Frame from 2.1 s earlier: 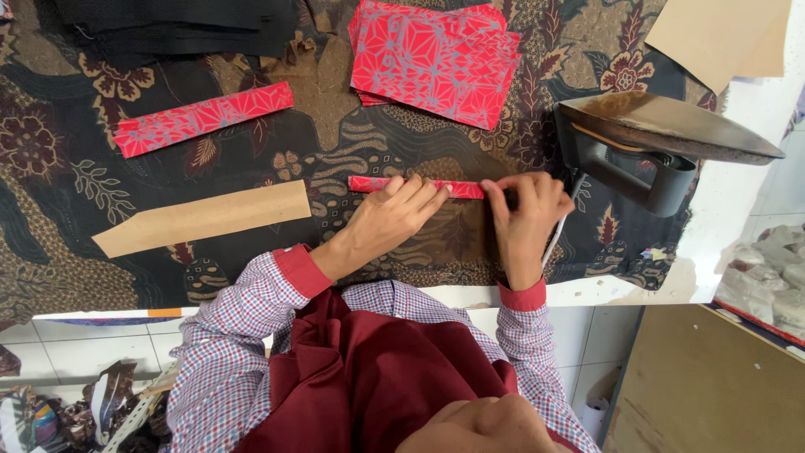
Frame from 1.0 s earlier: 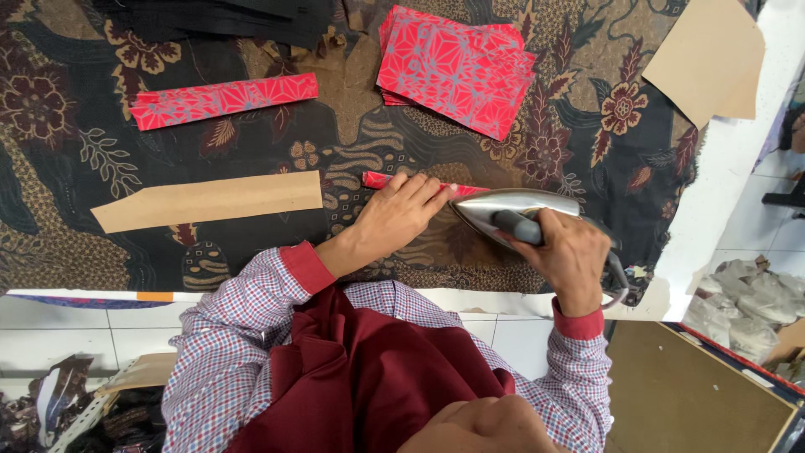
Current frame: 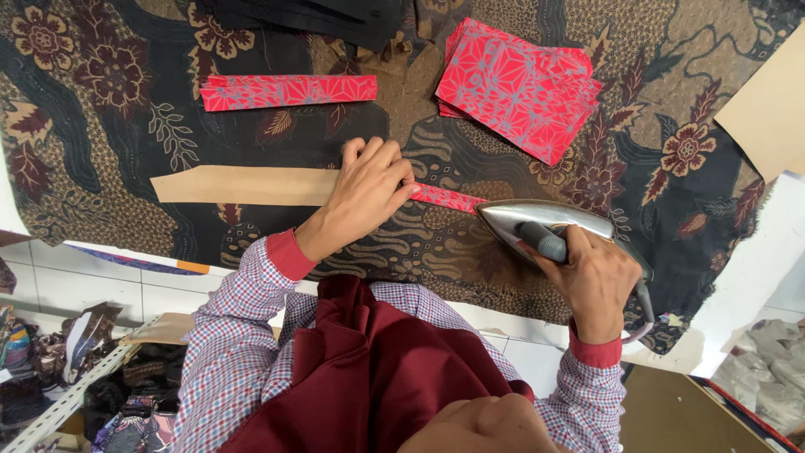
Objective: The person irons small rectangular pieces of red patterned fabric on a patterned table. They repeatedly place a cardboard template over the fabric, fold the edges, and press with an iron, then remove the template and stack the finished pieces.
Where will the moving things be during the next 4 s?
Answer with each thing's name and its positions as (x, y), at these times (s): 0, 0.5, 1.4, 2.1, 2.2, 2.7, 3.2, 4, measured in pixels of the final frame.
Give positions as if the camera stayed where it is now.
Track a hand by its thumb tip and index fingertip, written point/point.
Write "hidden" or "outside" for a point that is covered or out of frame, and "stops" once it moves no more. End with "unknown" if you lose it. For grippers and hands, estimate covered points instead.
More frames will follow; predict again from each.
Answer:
clothes iron with grey handle: (556, 235) (549, 234) (493, 212) (655, 234) (741, 225) (761, 216) stops
red patterned fabric piece: (464, 203) (464, 202) hidden (475, 205) (475, 210) (474, 222) (358, 150) (290, 95)
left hand: (416, 189)/(404, 186) (415, 186)/(403, 185) (404, 197)/(416, 184) (429, 189)/(430, 177) (431, 189)/(434, 175) (428, 200)/(430, 195) (279, 127)/(282, 119) (230, 78)/(222, 56)
right hand: (529, 244)/(563, 244) (516, 245)/(554, 245) (452, 221)/(488, 214) (651, 223)/(667, 221) (769, 235)/(755, 225) (565, 242)/(579, 224) (445, 154)/(443, 144) (416, 96)/(423, 80)

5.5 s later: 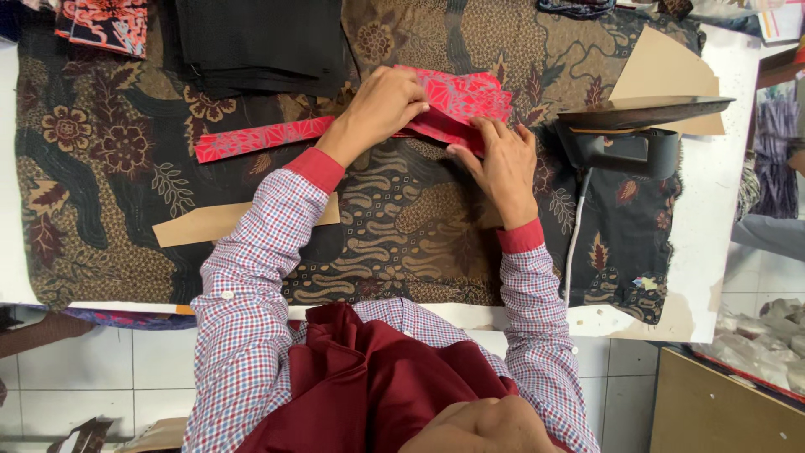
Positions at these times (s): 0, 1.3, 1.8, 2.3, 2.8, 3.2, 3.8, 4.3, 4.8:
tan cardboard template strip: (239, 219) (349, 228) (409, 203) (408, 206) (409, 204) (414, 206) stops
red patterned fabric piece: (453, 107) (437, 207) stops
left hand: (429, 106)/(423, 103) (383, 233)/(385, 226) (372, 198)/(371, 185) (373, 203)/(366, 190) (370, 206)/(367, 191) (406, 241)/(411, 224) (412, 236)/(406, 215) (407, 220)/(405, 206) (404, 208)/(433, 179)
right hand: (451, 146)/(474, 119) (436, 249)/(441, 231) (483, 214)/(506, 198) (485, 214)/(514, 200) (484, 213)/(513, 202) (478, 223)/(469, 208) (465, 230)/(471, 224) (471, 224)/(477, 217) (470, 224)/(472, 185)

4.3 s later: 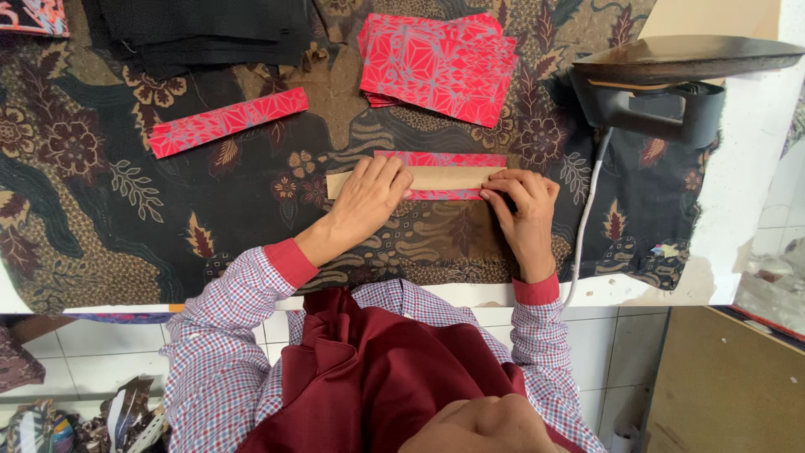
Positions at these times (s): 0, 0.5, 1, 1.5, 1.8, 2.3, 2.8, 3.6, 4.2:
clothes iron with grey handle: (668, 88) (668, 88) (668, 88) (668, 88) (639, 90) (496, 197) (459, 196) (465, 190) (454, 159)
tan cardboard template strip: (418, 180) (418, 180) (417, 182) (417, 182) (417, 182) (414, 183) (391, 187) (394, 186) (397, 181)
red patterned fabric piece: (440, 176) (441, 179) (442, 181) (446, 178) (445, 179) (442, 180) (424, 184) (427, 183) (436, 192)
left hand: (407, 191)/(404, 176) (402, 180)/(433, 144) (447, 199)/(459, 159) (436, 187)/(459, 159) (438, 188)/(457, 163) (434, 205)/(440, 150) (379, 179)/(373, 169) (391, 215)/(385, 154) (388, 200)/(384, 190)
right hand: (482, 192)/(489, 184) (481, 192)/(482, 148) (482, 193)/(482, 171) (599, 151)/(658, 140) (638, 136)/(657, 123) (515, 206)/(541, 197) (477, 203)/(504, 190) (480, 197)/(508, 182) (454, 173)/(462, 151)

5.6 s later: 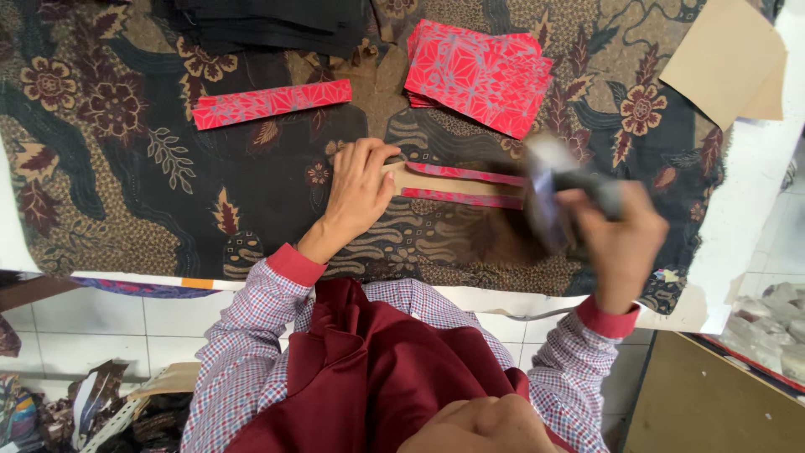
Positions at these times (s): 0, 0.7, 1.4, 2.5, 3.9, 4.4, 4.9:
clothes iron with grey handle: (566, 195) (659, 163) (659, 163) (659, 163) (659, 163) (654, 158) (547, 207)
tan cardboard template strip: (425, 181) (431, 189) (260, 178) (244, 185) stops
left hand: (389, 176)/(394, 151) (399, 179)/(400, 168) (259, 164)/(259, 154) (426, 187)/(436, 177) (442, 208)/(465, 185) stops
right hand: (575, 199)/(591, 196) (521, 206)/(529, 196) (507, 215)/(501, 190) (500, 201)/(506, 199) (445, 231)/(483, 186) (643, 186)/(664, 177) (520, 220)/(558, 216)

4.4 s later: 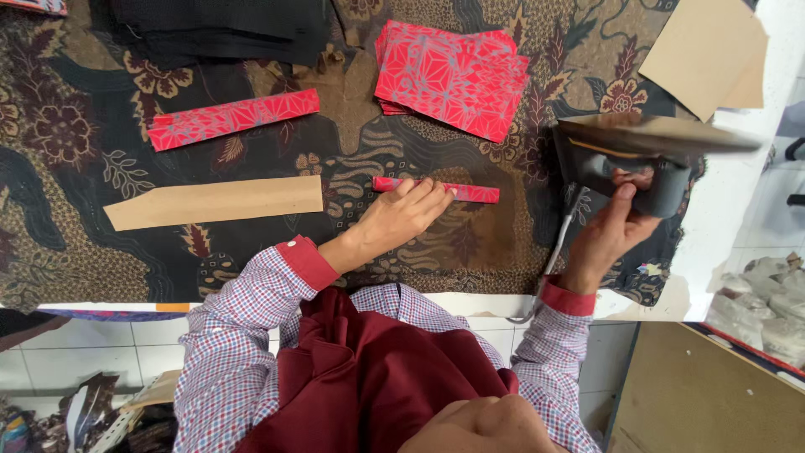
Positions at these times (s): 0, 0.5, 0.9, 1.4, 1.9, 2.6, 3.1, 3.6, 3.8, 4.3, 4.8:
clothes iron with grey handle: (639, 157) (532, 212) (522, 210) (527, 208) (503, 206) (433, 193) (470, 200) (564, 200) (691, 167) (682, 147) (682, 147)
red patterned fabric piece: (435, 190) (442, 185) (438, 191) (438, 194) (430, 193) (408, 192) (393, 190) (442, 187) (441, 186) (444, 183) (346, 126)
left hand: (428, 209)/(448, 186) (427, 207)/(447, 186) (400, 191)/(390, 181) (388, 188)/(376, 187) (383, 187)/(368, 185) (354, 164)/(356, 148) (371, 184)/(387, 174) (390, 185)/(388, 175) (391, 185)/(389, 174) (390, 187)/(391, 176) (246, 151)/(237, 135)
right hand: (629, 183)/(650, 172) (506, 223)/(545, 217) (504, 225)/(531, 213) (502, 221)/(538, 218) (479, 222)/(510, 213) (403, 212)/(434, 196) (445, 213)/(477, 204) (554, 192)/(590, 192) (731, 185)/(721, 177) (507, 206)/(517, 190) (411, 140)/(401, 131)

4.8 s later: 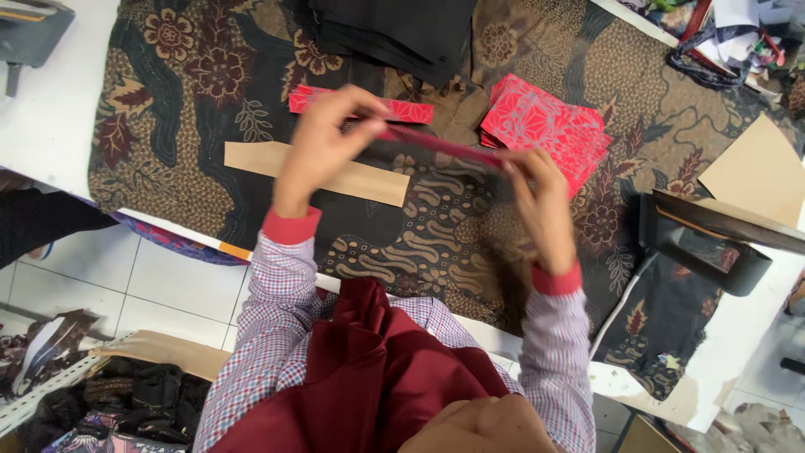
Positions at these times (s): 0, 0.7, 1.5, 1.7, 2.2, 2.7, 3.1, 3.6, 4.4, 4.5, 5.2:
tan cardboard template strip: (321, 174) (321, 174) (321, 174) (321, 174) (321, 174) (325, 176) (388, 216) (474, 236) stops
red patterned fabric piece: (440, 145) (360, 106) (363, 115) stops
red patterned fabric piece: (545, 132) (545, 132) (556, 134) (558, 137) (556, 143) (501, 235) (503, 240) (498, 243) stops
left hand: (380, 127)/(379, 112) (309, 81)/(303, 62) (521, 136)/(527, 137) (528, 140)/(533, 133) (540, 152)/(553, 140) (375, 200)/(384, 166) (428, 226)/(430, 220) (454, 219)/(454, 208) (443, 219)/(443, 204) (443, 219)/(442, 206) (466, 263)/(476, 252)
right hand: (509, 167)/(503, 157) (470, 122)/(482, 112) (542, 183)/(573, 160) (543, 183)/(576, 159) (588, 184)/(598, 172) (533, 273)/(532, 256) (505, 280)/(526, 261) (551, 267)/(565, 257) (544, 263)/(579, 256) (543, 262)/(578, 255) (521, 277)/(531, 259)

